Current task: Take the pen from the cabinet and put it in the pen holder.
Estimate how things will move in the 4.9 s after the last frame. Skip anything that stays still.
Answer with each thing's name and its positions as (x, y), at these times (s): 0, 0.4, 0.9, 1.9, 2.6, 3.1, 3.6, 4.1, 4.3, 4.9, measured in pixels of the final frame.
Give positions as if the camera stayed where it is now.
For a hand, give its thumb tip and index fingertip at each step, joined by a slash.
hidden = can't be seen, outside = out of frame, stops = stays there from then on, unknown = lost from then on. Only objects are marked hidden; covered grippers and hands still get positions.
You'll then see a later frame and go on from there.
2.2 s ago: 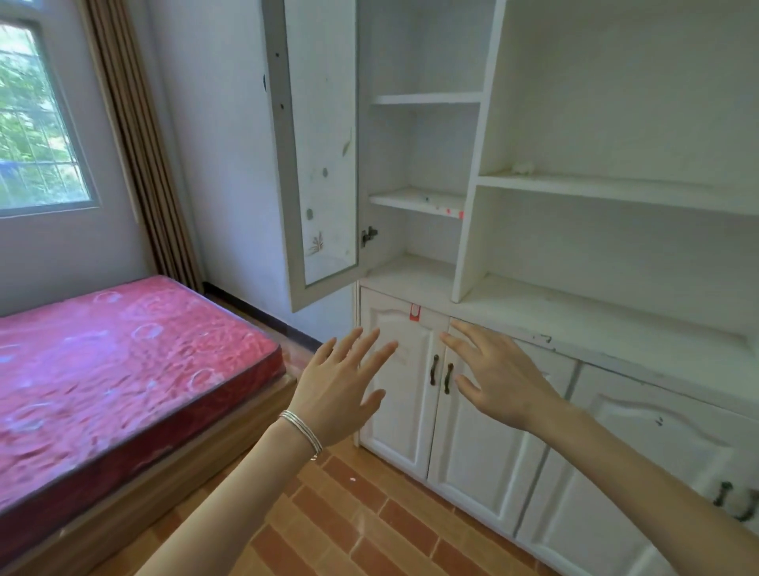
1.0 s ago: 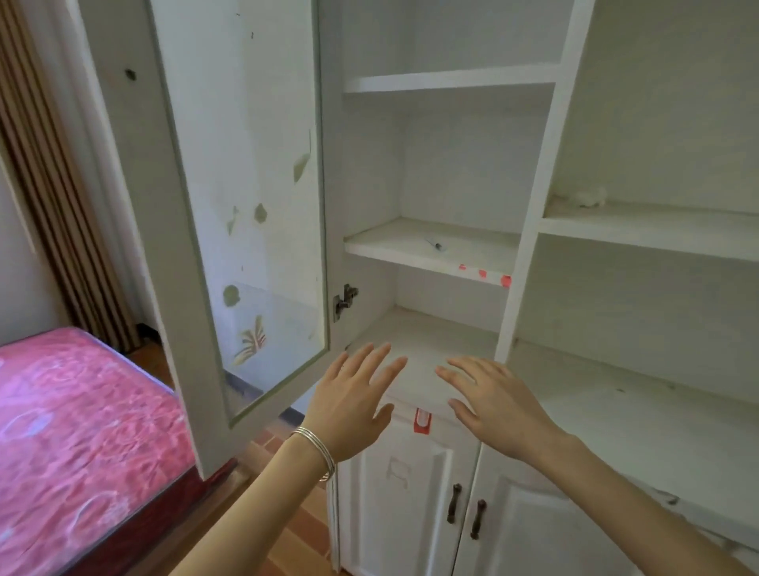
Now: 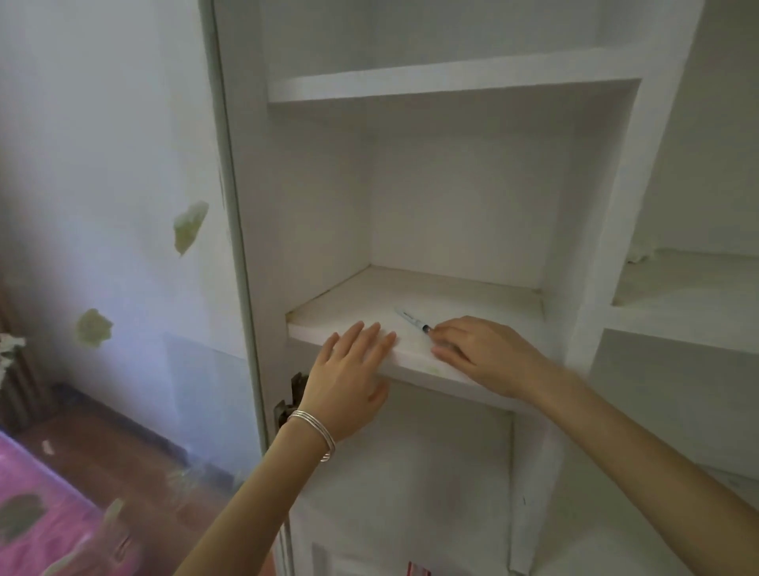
translucent white pen: (422, 325) (457, 354) (650, 516) hidden hidden hidden hidden hidden hidden hidden
left hand: (381, 386)/(388, 341) (386, 388)/(394, 348) (475, 463)/(494, 415) unknown
right hand: (431, 344)/(430, 333) (469, 373)/(475, 368) (693, 533)/(687, 523) unknown

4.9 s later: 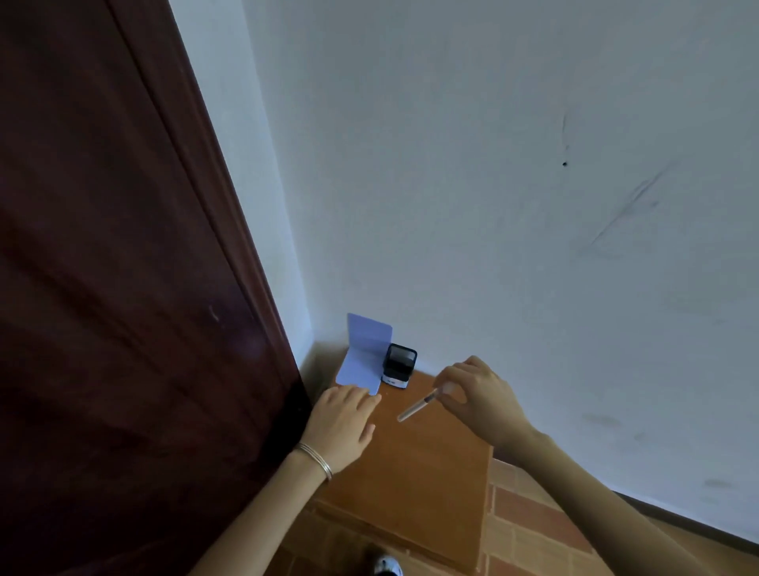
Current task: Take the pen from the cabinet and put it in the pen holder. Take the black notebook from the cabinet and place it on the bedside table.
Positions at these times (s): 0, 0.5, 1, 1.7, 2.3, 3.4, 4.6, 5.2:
translucent white pen: (427, 399) (406, 353) (403, 357) (400, 351) hidden hidden hidden hidden
left hand: (366, 440)/(372, 408) (372, 400)/(370, 378) (372, 409)/(371, 389) (370, 401)/(374, 383) (574, 307)/(581, 289) unknown
right hand: (435, 390)/(433, 385) (417, 350)/(415, 349) (414, 357)/(411, 355) (422, 369)/(424, 340) (658, 342)/(697, 291) unknown

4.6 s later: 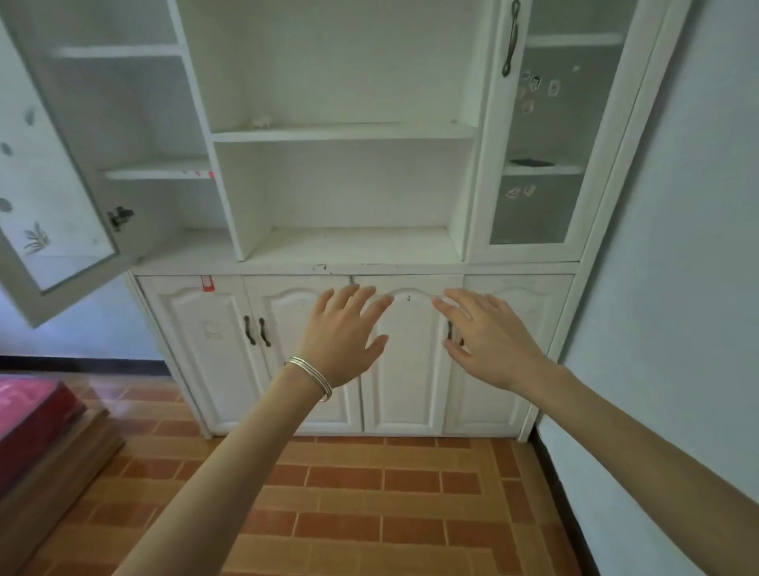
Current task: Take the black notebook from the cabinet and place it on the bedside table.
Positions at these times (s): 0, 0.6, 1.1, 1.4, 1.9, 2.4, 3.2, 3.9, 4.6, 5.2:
white glass cabinet door with cartoon stickers: (557, 113) (557, 113) (557, 113) (557, 113) (552, 114) (554, 117) (555, 112) (601, 96) (701, 116) (694, 122)
left hand: (382, 338)/(382, 300) (433, 268)/(436, 241) (442, 202)/(448, 179) (446, 203)/(451, 182) (448, 204)/(453, 185) (443, 202)/(450, 187) (415, 219)/(422, 203) (472, 221)/(485, 202) (563, 249)/(581, 222) (566, 246)/(577, 221)
right hand: (443, 336)/(435, 294) (480, 265)/(477, 238) (476, 182)/(475, 158) (472, 189)/(470, 168) (474, 183)/(481, 176) (477, 180)/(482, 179) (477, 187)/(477, 179) (549, 224)/(542, 199) (679, 248)/(681, 225) (665, 251)/(659, 225)

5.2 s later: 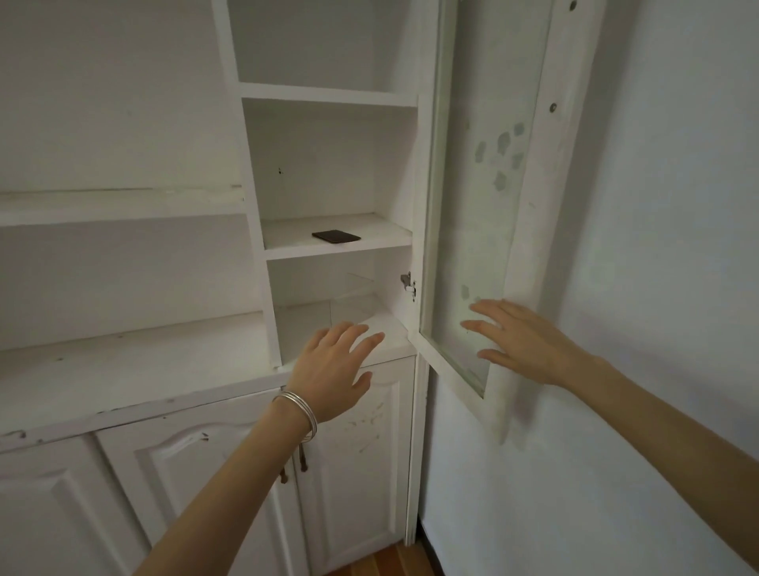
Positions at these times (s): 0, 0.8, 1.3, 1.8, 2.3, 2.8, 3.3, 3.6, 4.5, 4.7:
small black notebook: (336, 236) (336, 236) (336, 236) (331, 235) (334, 243) (369, 342) outside hidden hidden hidden
left hand: (366, 378)/(375, 337) (284, 309)/(294, 280) (302, 269)/(309, 242) (310, 258)/(313, 243) (302, 266)/(311, 246) (340, 342)/(358, 321) outside unknown
right hand: (487, 364)/(474, 329) (359, 299)/(352, 277) (346, 250)/(341, 228) (338, 250)/(331, 234) (349, 250)/(340, 243) (383, 342)/(383, 333) outside unknown

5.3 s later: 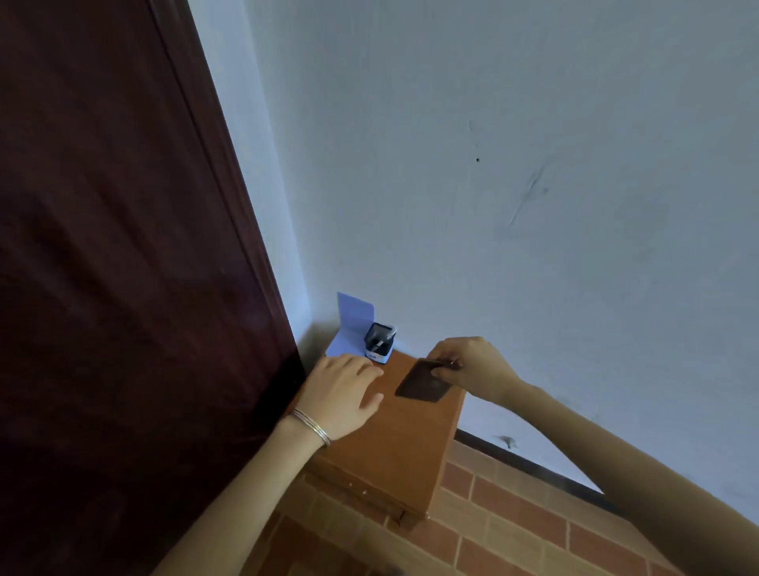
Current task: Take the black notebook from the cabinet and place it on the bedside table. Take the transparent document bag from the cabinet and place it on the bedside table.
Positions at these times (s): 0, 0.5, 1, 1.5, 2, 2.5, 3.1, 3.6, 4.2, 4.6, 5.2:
small black notebook: (427, 380) (394, 367) (399, 361) (393, 379) (393, 364) (390, 362) (390, 362) hidden hidden hidden hidden
left hand: (377, 395)/(374, 385) (364, 366)/(371, 354) (369, 387)/(374, 370) (366, 400)/(375, 379) (364, 401)/(374, 381) (371, 367)/(385, 355) (476, 329)/(500, 323) outside unknown
right hand: (436, 373)/(428, 363) (404, 364)/(401, 360) (406, 373)/(402, 369) (390, 409)/(388, 390) (389, 383)/(388, 371) (402, 375)/(400, 357) (530, 372)/(566, 358) outside unknown

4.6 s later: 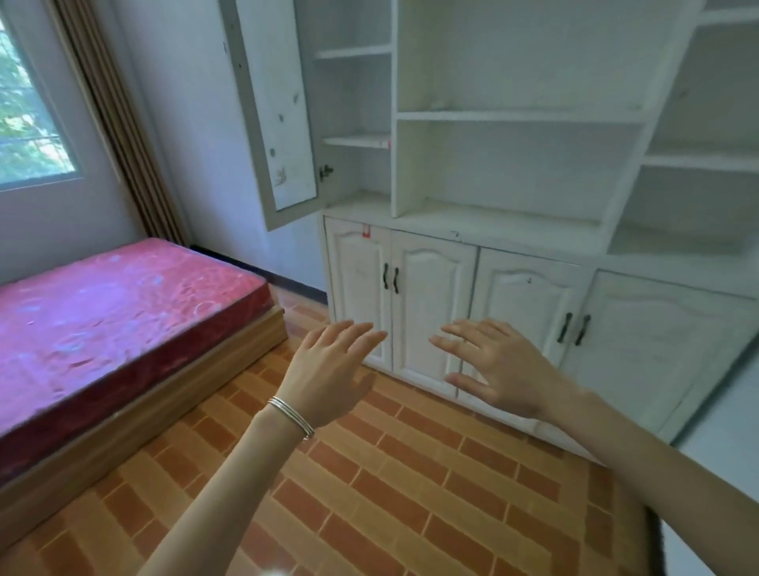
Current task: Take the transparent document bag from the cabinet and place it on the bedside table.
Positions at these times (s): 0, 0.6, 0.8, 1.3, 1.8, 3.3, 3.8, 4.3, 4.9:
transparent document bag: hidden hidden hidden (676, 220) (676, 220) (681, 230) (670, 232) (648, 288) (565, 393)
left hand: (376, 374)/(382, 330) (441, 251)/(449, 228) (477, 245)/(484, 224) (567, 236)/(571, 222) (599, 226)/(616, 204) (641, 248)/(657, 230) (628, 246)/(647, 236) (649, 262)/(677, 252) (602, 399)/(593, 405)
right hand: (445, 367)/(434, 339) (492, 253)/(489, 226) (525, 254)/(523, 232) (606, 236)/(602, 221) (644, 222)/(646, 210) (697, 232)/(698, 227) (692, 223)/(696, 228) (696, 282)/(699, 282) (605, 442)/(629, 452)

